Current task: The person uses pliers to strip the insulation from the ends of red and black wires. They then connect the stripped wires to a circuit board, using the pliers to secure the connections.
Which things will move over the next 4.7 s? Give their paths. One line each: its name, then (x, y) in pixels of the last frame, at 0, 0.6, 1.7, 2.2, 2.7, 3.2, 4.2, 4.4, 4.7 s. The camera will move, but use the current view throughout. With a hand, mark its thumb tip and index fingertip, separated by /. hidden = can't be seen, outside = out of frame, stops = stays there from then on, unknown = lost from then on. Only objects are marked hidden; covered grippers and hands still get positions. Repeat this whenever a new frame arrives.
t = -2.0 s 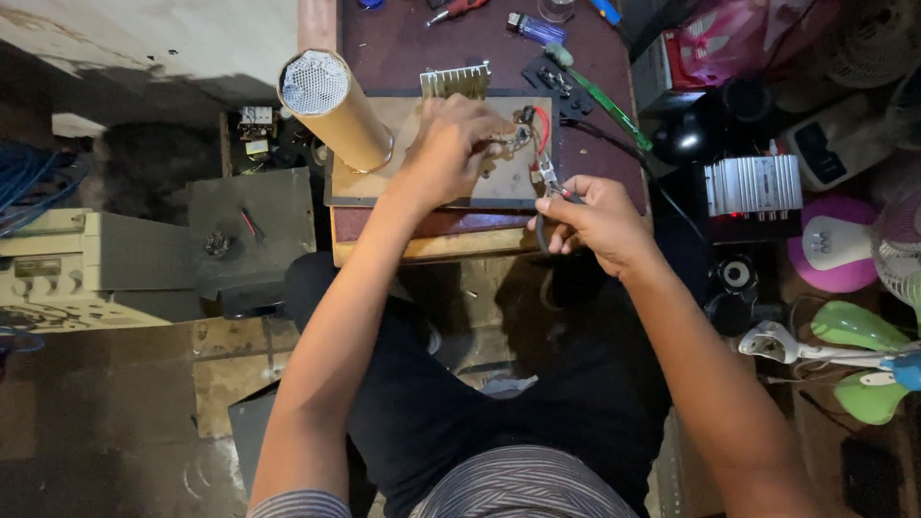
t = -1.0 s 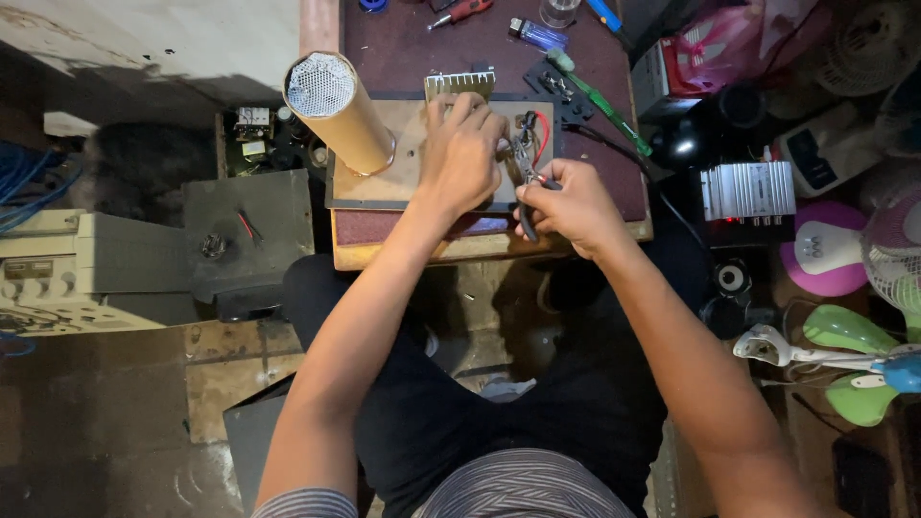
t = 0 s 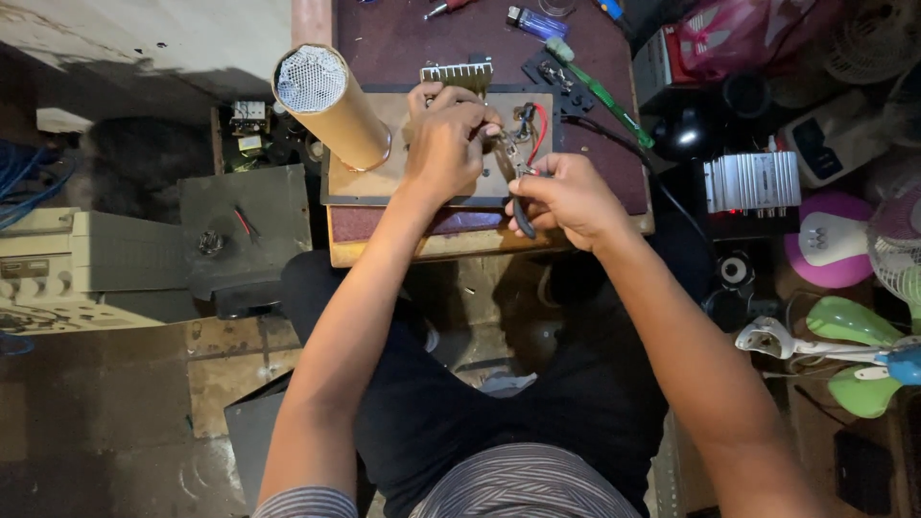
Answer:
dark-handled pliers: (521, 176) (515, 174) (508, 174) (521, 169) (516, 165) (507, 171) (506, 166) stops
left hand: (468, 132)/(497, 129) (492, 135)/(501, 90) (466, 146)/(488, 122) (460, 149)/(474, 130) (480, 142)/(469, 129) (454, 153)/(476, 130) (503, 113)/(492, 127) (494, 115)/(493, 124) (500, 107)/(491, 129)
right hand: (510, 185)/(525, 183) (507, 178)/(507, 187) (503, 178)/(492, 190) (528, 168)/(518, 172) (530, 169)/(520, 168) (505, 177)/(489, 183) (505, 164)/(488, 176) stops

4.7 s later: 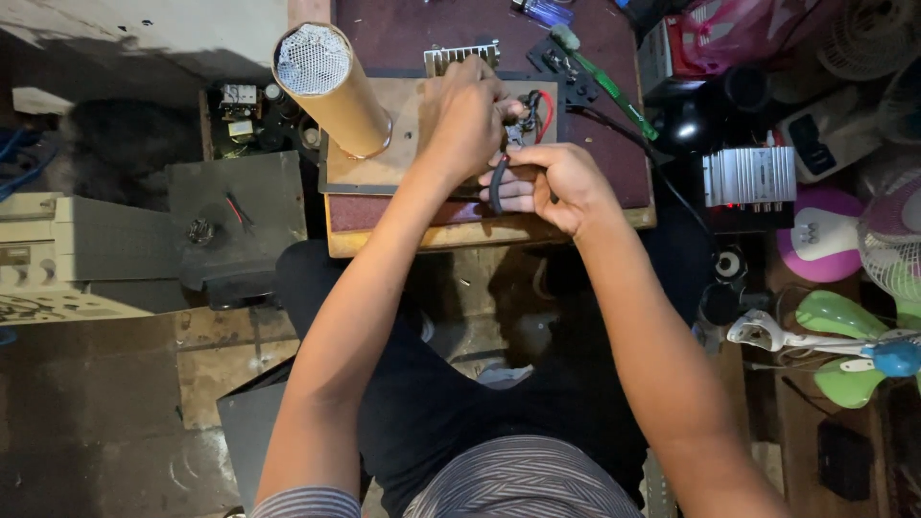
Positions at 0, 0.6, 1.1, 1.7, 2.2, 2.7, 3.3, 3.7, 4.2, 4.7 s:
dark-handled pliers: (509, 152) (508, 148) (510, 146) (516, 150) (519, 142) (517, 137) (515, 149) (524, 143) (565, 141) (559, 120)
left hand: (506, 95)/(496, 117) (515, 99)/(499, 109) (499, 103)/(502, 114) (482, 126)/(504, 107) (499, 115)/(507, 111) (498, 116)/(503, 119) (498, 123)/(508, 119) (503, 126)/(502, 126) (514, 123)/(510, 117) (517, 124)/(510, 118)
right hand: (507, 152)/(493, 160) (499, 153)/(482, 159) (498, 149)/(502, 167) (504, 150)/(513, 165) (524, 139)/(524, 146) (564, 127)/(525, 154) (492, 139)/(498, 158) (486, 185)/(527, 150) (585, 135)/(531, 137) (582, 143)/(570, 98)

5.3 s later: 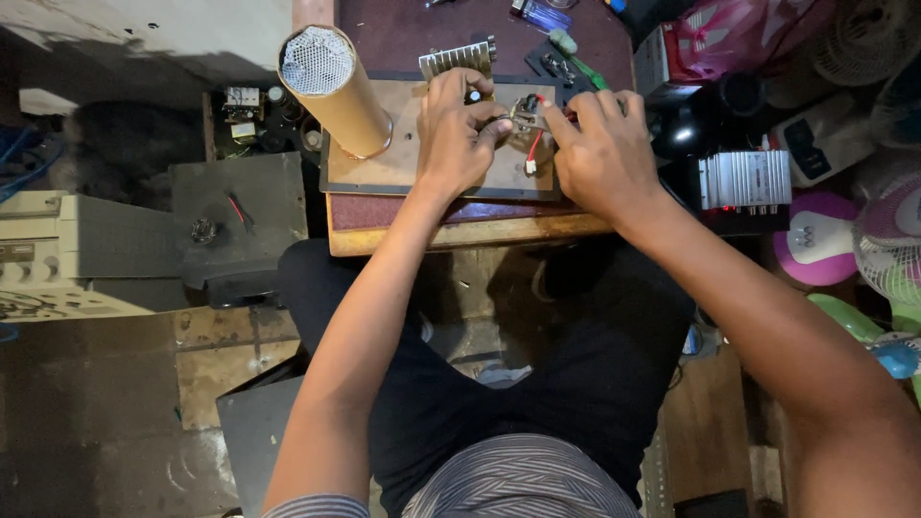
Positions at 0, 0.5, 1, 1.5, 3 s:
left hand: (512, 125)/(507, 120) (517, 125)/(511, 119) (516, 120)/(503, 126) (513, 124)/(503, 126) (505, 105)/(500, 117)
right hand: (571, 136)/(547, 102) (556, 131)/(543, 105) (552, 137)/(543, 146) (552, 138)/(547, 149) (531, 144)/(531, 152)

